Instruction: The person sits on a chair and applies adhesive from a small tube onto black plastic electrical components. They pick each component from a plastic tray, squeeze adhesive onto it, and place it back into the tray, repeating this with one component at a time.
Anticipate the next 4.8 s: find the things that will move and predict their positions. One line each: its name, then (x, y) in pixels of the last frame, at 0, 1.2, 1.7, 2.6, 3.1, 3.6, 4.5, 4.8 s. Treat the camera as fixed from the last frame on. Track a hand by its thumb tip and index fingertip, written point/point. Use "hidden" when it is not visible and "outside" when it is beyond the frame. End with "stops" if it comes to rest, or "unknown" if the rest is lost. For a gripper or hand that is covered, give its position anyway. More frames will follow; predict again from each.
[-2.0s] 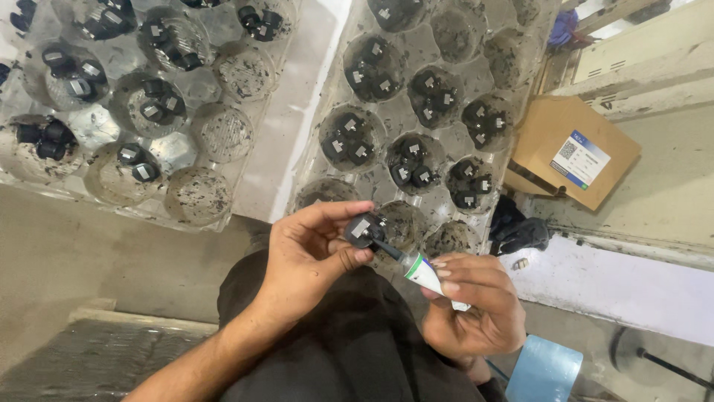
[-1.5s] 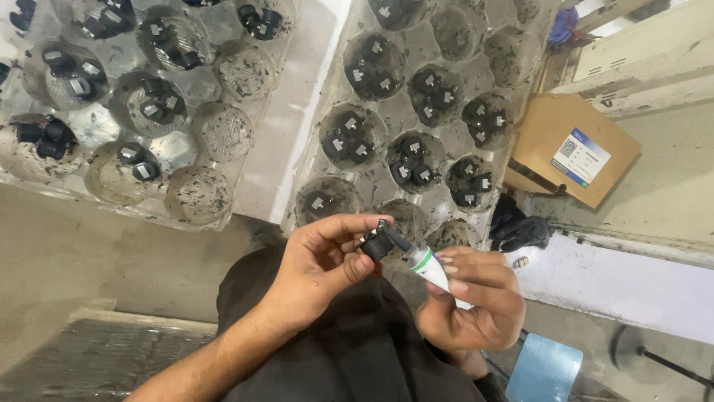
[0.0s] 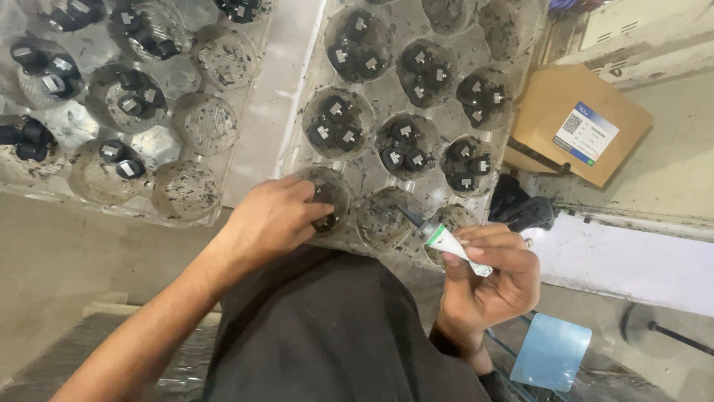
white adhesive tube: (446, 242) (364, 188) (330, 192) (269, 253) (271, 252) (269, 253) (281, 251) (280, 254)
black plastic component: (112, 151) (94, 156) (109, 137) (176, 199) (189, 199) (202, 197) (230, 221) (230, 222)
left hand: (309, 227)/(328, 210) (130, 139)/(107, 129) (135, 144)/(111, 126) (202, 225)/(189, 167) (206, 223)/(204, 168) (219, 226)/(217, 167) (226, 239)/(253, 202) (219, 238)/(255, 205)
right hand: (447, 244)/(477, 253) (371, 197)/(393, 195) (344, 204)/(353, 184) (273, 250)/(294, 262) (281, 247)/(291, 259) (282, 250)/(290, 260) (284, 248)/(306, 263) (282, 252)/(305, 265)

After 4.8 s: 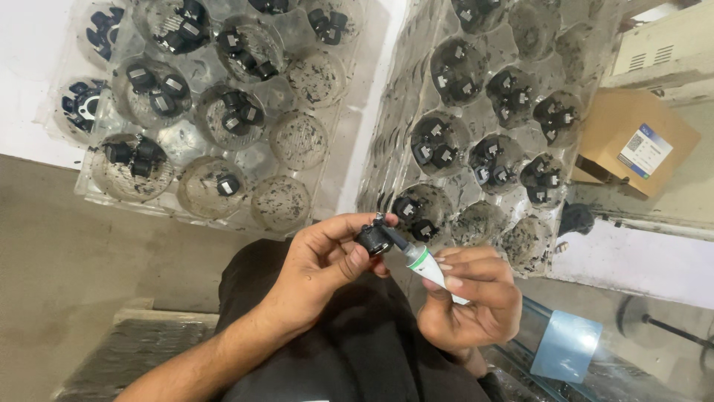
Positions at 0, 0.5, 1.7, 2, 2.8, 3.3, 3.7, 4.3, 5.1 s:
white adhesive tube: (427, 267) (505, 275) (599, 265) (588, 245) (547, 202) (545, 246) (562, 288) (568, 288) (594, 291)
black plastic component: (375, 238) (371, 212) (432, 213) stops
black plastic component: (228, 185) (228, 185) (228, 185) (228, 185) (227, 167) (488, 218) (498, 237) (500, 239) (510, 247)
left hand: (364, 252)/(383, 220) (371, 229)/(369, 187) (417, 207)/(383, 170) (221, 166)/(187, 154) (253, 167)/(230, 161) (492, 239)/(500, 195) (503, 259)/(517, 215) (501, 260)/(514, 218) (514, 264)/(518, 227)
right hand: (427, 265)/(457, 278) (506, 280)/(532, 288) (602, 268)/(624, 280) (595, 244)/(615, 256) (560, 212)/(570, 202) (555, 254)/(568, 251) (566, 290)/(585, 297) (569, 283)/(593, 294) (603, 295)/(620, 301)

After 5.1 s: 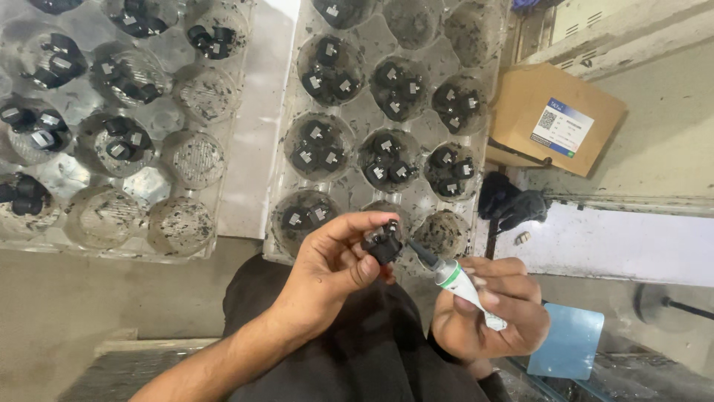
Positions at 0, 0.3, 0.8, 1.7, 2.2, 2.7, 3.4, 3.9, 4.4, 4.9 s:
white adhesive tube: (460, 284) (443, 275) (448, 279) (537, 285) (552, 333) (611, 330) (568, 243) (547, 229) (521, 244) (510, 256)
black plastic component: (383, 243) (389, 250) (390, 251) hidden hidden (358, 217) stops
dirty gray work glove: (523, 208) (523, 208) (523, 208) (523, 208) (523, 208) (523, 208) (525, 215) (517, 210) (520, 213) (524, 227)
left hand: (378, 262)/(390, 222) (380, 268)/(394, 231) (379, 265)/(396, 235) (349, 230)/(362, 210) (396, 254)/(411, 223) (520, 321)/(533, 303) (560, 205)/(552, 194) (546, 214)/(534, 194) (543, 212)/(541, 196) (542, 223)/(545, 210)
right hand: (465, 288)/(488, 293) (449, 279)/(470, 286) (450, 275)/(473, 286) (544, 291)/(561, 293) (558, 340)/(575, 348) (615, 333)/(632, 344) (572, 237)/(576, 236) (553, 220)/(550, 218) (523, 226)/(522, 222) (509, 248)/(501, 254)

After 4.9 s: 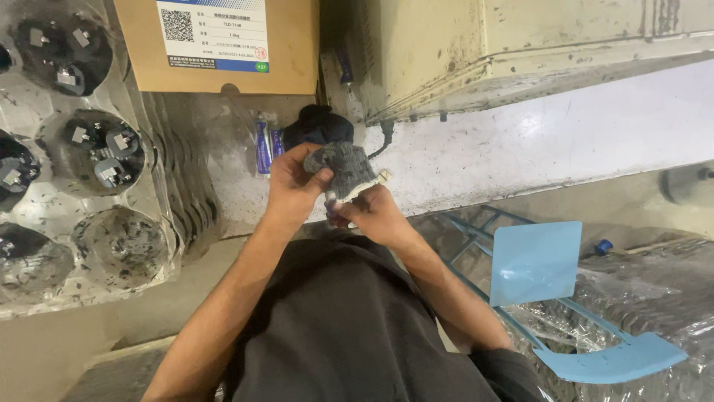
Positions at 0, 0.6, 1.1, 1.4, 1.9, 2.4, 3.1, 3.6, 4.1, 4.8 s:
white adhesive tube: (338, 210) (336, 214) (340, 210) (351, 227) hidden hidden (391, 179) (356, 190) (250, 213) (163, 245)
dirty gray work glove: (344, 169) (343, 174) (337, 163) (346, 177) (358, 185) (357, 180) (360, 137) (355, 151) stops
left hand: (341, 161)/(341, 143) (339, 168)/(337, 152) (310, 178)/(302, 162) (314, 181)/(323, 166) (341, 203)/(327, 187) (348, 197)/(328, 187) (365, 169)/(334, 115) (288, 217)/(279, 186) (63, 293)/(24, 265) outside
right hand: (330, 201)/(330, 209) (329, 202)/(324, 198) (354, 221)/(347, 222) (362, 235)/(359, 225) (377, 207)/(366, 186) (372, 197)/(370, 178) (402, 176)/(393, 159) (372, 191)/(358, 173) (265, 218)/(251, 196) (172, 252)/(165, 227)

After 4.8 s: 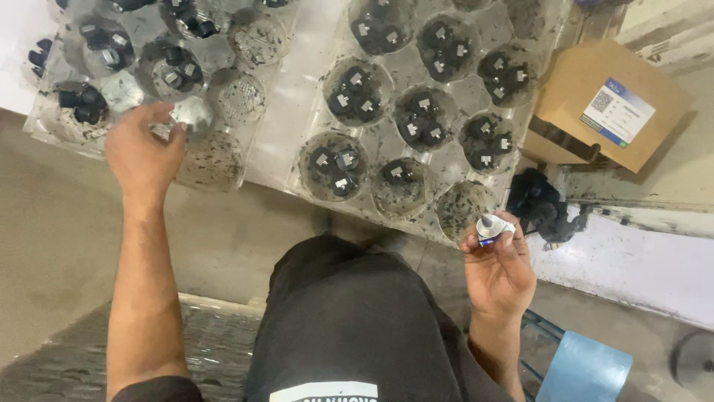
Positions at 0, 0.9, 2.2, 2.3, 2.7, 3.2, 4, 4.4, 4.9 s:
white adhesive tube: (492, 228) (507, 240) (473, 264) (478, 264) (485, 268) (483, 264) (492, 260) (489, 255) (540, 249)
black plastic component: (172, 78) (217, 97) (420, 217) (422, 219) (425, 221) (421, 222) (434, 238) (432, 234) (412, 199)
left hand: (187, 113)/(175, 90) (219, 102)/(195, 98) (416, 227)/(423, 195) (418, 231)/(424, 197) (421, 233)/(424, 198) (426, 244)/(424, 200) (429, 256)/(441, 220) (424, 250)/(439, 220) (399, 214)/(416, 184)
right hand: (511, 237)/(499, 217) (518, 254)/(523, 233) (470, 258)/(495, 263) (473, 257)/(499, 263) (474, 259)/(502, 266) (473, 261)/(502, 267) (483, 257)/(513, 264) (482, 250)/(511, 258) (530, 252)/(558, 261)

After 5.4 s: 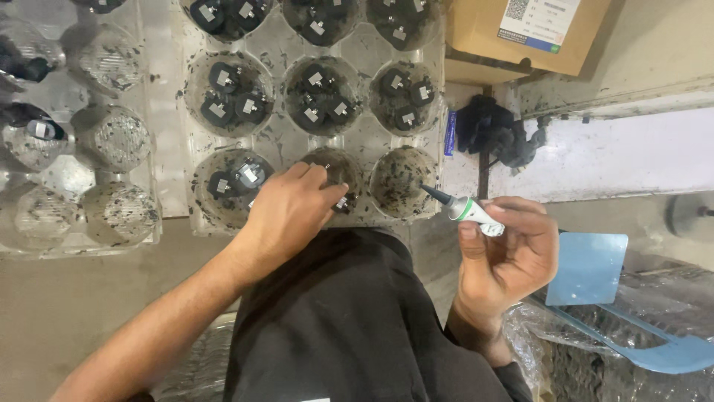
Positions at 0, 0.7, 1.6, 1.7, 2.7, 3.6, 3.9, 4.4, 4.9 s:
white adhesive tube: (471, 213) (465, 198) (468, 192) (465, 194) (396, 254) (394, 256) (386, 256) (403, 258) (402, 250)
black plastic component: (43, 130) (31, 129) (18, 128) outside (325, 227) (326, 223) (337, 226) (351, 248) (348, 241)
left hand: (328, 211)/(344, 189) (36, 132)/(24, 104) (50, 128)/(20, 114) (39, 129)/outside (327, 241)/(317, 202) (336, 242)/(323, 198) (345, 248)/(338, 197) (347, 272)/(352, 224) (340, 267)/(355, 220)
right hand: (464, 222)/(493, 217) (463, 204)/(494, 200) (487, 203)/(494, 181) (475, 209)/(489, 187) (400, 253)/(416, 267) (409, 260)/(414, 272) (399, 253)/(408, 266) (397, 259)/(428, 267) (395, 253)/(423, 261)

